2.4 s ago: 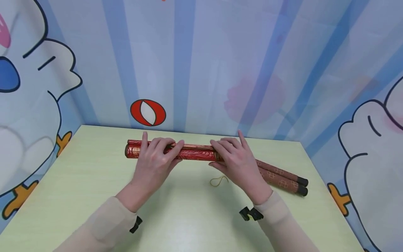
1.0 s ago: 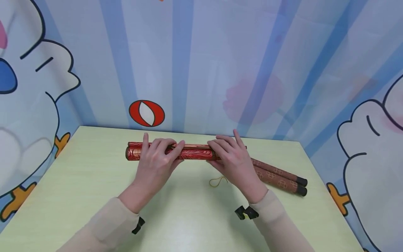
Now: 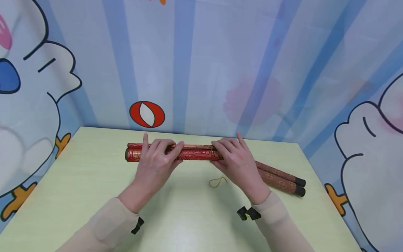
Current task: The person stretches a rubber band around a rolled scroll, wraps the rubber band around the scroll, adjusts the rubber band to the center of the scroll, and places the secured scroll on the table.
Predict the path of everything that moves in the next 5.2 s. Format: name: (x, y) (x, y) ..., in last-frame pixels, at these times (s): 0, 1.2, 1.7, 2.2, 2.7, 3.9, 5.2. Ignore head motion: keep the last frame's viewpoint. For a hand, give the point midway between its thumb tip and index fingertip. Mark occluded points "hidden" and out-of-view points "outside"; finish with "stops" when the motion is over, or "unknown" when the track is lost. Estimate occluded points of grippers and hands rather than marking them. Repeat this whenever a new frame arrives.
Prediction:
right hand: (211, 150) (209, 150) (207, 151) (213, 150) (205, 152) (207, 153) (203, 154)

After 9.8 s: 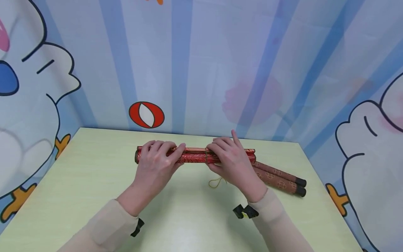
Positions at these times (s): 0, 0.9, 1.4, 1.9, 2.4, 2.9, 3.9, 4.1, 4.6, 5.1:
red and gold rolled scroll: (195, 155) (197, 157) (199, 159) (197, 158) (197, 158) (196, 158) (175, 161) (166, 161) (154, 153) (146, 145)
yellow rubber band: (206, 156) (205, 158) (204, 158) (203, 158) (201, 158) (198, 158) (175, 162) (166, 162) (154, 154) (146, 145)
left hand: (185, 152) (186, 153) (188, 154) (187, 154) (186, 153) (187, 155) (164, 159) (159, 158) (149, 151) (144, 143)
right hand: (207, 153) (206, 155) (201, 157) (205, 156) (202, 156) (199, 156) (204, 163) (203, 167) (202, 177) (202, 183)

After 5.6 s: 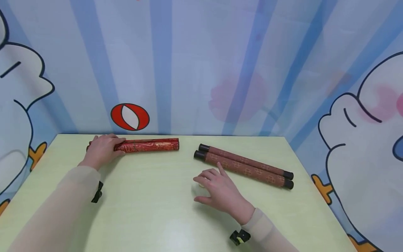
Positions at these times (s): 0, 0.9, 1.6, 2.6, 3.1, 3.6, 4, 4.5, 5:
yellow rubber band: (204, 184) (204, 184) (204, 184) (204, 184) (204, 184) (203, 184) (201, 178) (194, 173) (187, 176)
left hand: (130, 145) (131, 142) (131, 140) (146, 164) (152, 175) (155, 179) (160, 180) (175, 173) (185, 168)
right hand: (194, 185) (202, 182) (207, 174) (208, 176) (209, 176) (208, 175) (207, 171) (200, 166) (195, 166)

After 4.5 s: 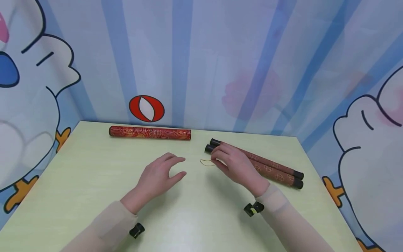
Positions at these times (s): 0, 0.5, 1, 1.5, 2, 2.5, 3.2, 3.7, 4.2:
yellow rubber band: (207, 162) (201, 164) (202, 162) (201, 159) (201, 159) (202, 161) (201, 172) (196, 163) (188, 159)
left hand: (186, 164) (196, 160) (194, 160) (192, 158) (194, 159) (199, 163) (205, 163) (201, 155) (197, 153)
right hand: (210, 159) (206, 158) (205, 156) (205, 153) (204, 152) (203, 153) (203, 155) (195, 164) (202, 164)

